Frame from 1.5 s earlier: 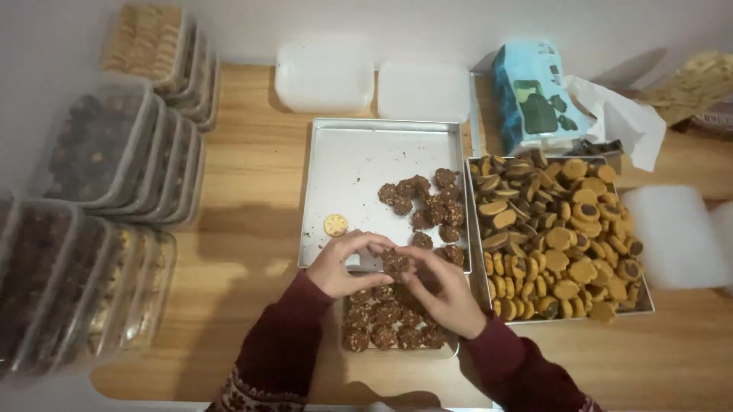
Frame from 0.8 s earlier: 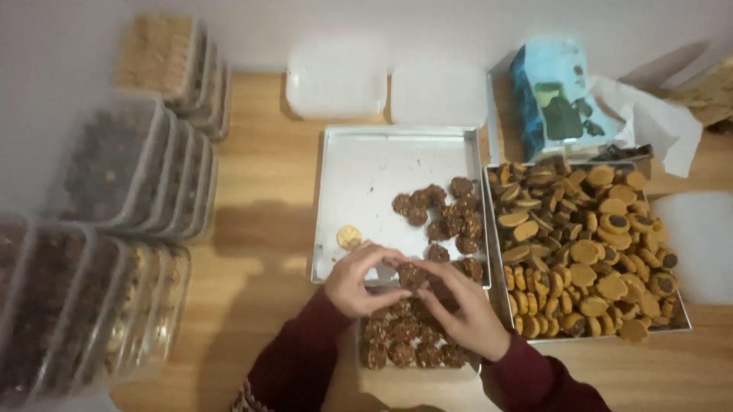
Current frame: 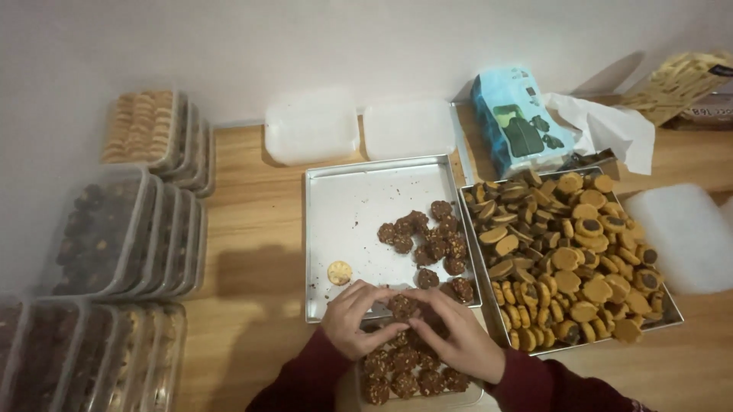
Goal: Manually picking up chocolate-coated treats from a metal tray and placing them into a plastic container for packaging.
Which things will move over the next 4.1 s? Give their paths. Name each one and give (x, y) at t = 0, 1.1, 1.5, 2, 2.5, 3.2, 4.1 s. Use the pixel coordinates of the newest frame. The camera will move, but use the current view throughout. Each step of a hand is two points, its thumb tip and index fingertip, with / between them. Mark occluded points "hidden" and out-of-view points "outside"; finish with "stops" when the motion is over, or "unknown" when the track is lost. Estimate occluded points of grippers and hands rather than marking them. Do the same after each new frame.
nut-studded chocolate ball: (402, 307) (399, 310) (399, 313) (399, 307) (401, 311) (397, 337) (392, 334)
left hand: (406, 328)/(397, 296) (405, 323)/(394, 297) (400, 321)/(396, 304) (394, 313)/(388, 312) (398, 320)/(390, 319) (383, 306)/(388, 290) (382, 307)/(389, 290)
right hand: (412, 323)/(403, 291) (411, 325)/(403, 294) (413, 323)/(404, 298) (414, 323)/(402, 294) (408, 331)/(400, 300) (398, 356)/(405, 334) (398, 352)/(397, 330)

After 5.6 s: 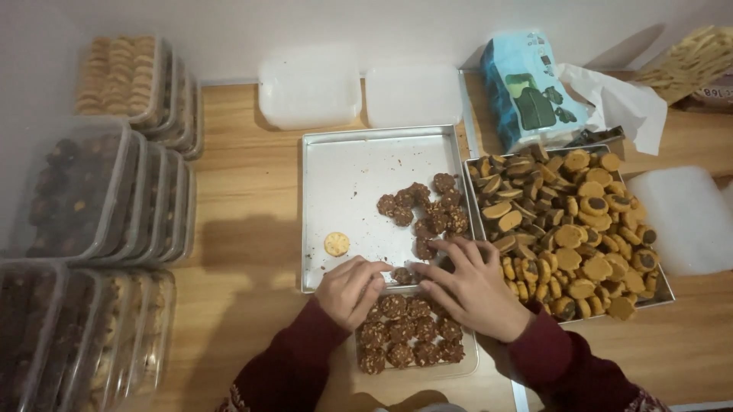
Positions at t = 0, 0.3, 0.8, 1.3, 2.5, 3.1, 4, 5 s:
nut-studded chocolate ball: (426, 247) (426, 247) (426, 254) (419, 272) (415, 280) (409, 290) stops
left hand: (380, 278)/(389, 271) (374, 272)/(381, 264) (372, 266)/(380, 262) (371, 268)/(380, 263) (371, 269)/(379, 261) (397, 302)/(399, 266) stops
right hand: (425, 289)/(413, 264) (421, 284)/(420, 254) (419, 281)/(422, 243) (428, 281)/(418, 267) (423, 294)/(423, 276) (420, 299)/(418, 283) (416, 300)/(409, 275) (416, 297)/(410, 273)

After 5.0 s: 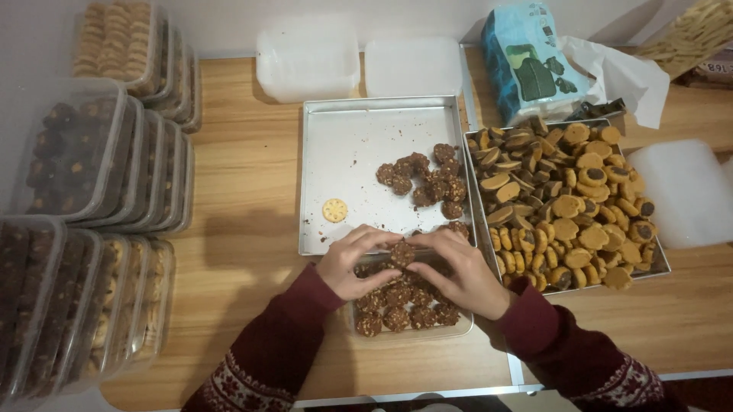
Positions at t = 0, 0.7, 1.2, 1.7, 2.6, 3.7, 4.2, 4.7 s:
nut-studded chocolate ball: (401, 254) (404, 257) (405, 259) (413, 272) hidden hidden hidden (413, 273)
left hand: (397, 274)/(397, 240) (395, 270)/(399, 247) (397, 274)/(402, 245) (397, 269)/(399, 235) (388, 256)/(392, 239) stops
right hand: (413, 266)/(407, 242) (411, 272)/(407, 245) (408, 274)/(405, 247) (421, 263)/(413, 245) (401, 308)/(401, 281) (400, 309)/(406, 290) (398, 314)/(405, 291) (422, 265)/(403, 259)

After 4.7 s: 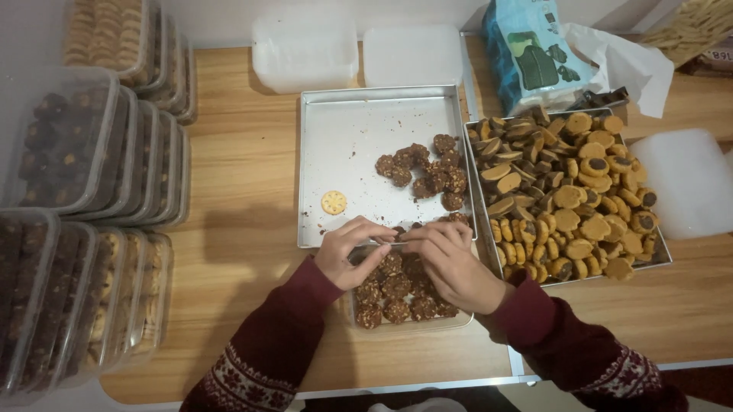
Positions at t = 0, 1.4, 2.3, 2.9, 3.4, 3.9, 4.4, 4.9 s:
nut-studded chocolate ball: (458, 220) hidden (451, 213) (421, 226) (416, 231) (417, 232) (413, 234) (410, 244)
left hand: (387, 247)/(394, 235) (385, 246)/(394, 240) (386, 248)/(393, 242) (389, 252)/(394, 237) (392, 254)/(397, 239) (395, 254)/(399, 237) (398, 264)/(412, 250) (398, 266)/(400, 227)
right hand: (422, 257)/(403, 251) (456, 225)/(455, 214) (448, 230)/(454, 182) (435, 228)/(421, 205) (427, 235)/(410, 213) (422, 240)/(407, 218) (427, 237)/(417, 220) (425, 240)/(416, 222)

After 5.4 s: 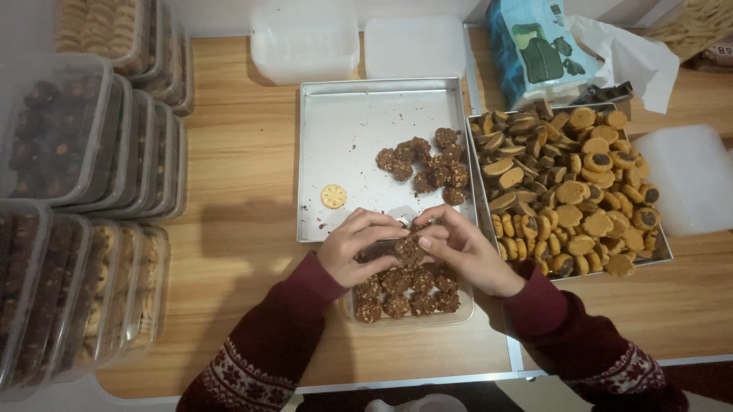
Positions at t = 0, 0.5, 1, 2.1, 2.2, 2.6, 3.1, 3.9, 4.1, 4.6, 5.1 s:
left hand: (398, 261)/(405, 234) (399, 259)/(399, 239) (397, 247)/(383, 247) (402, 268)/(388, 248) (401, 266)/(391, 246) (399, 264)/(398, 236) (401, 270)/(397, 239) stops
right hand: (424, 242)/(415, 223) (422, 243)/(402, 241) (418, 253)/(401, 236) (408, 267)/(400, 231) (408, 266)/(401, 231) (407, 269)/(402, 232) (411, 271)/(403, 234) (412, 268)/(406, 235) (411, 270)/(406, 237) stops

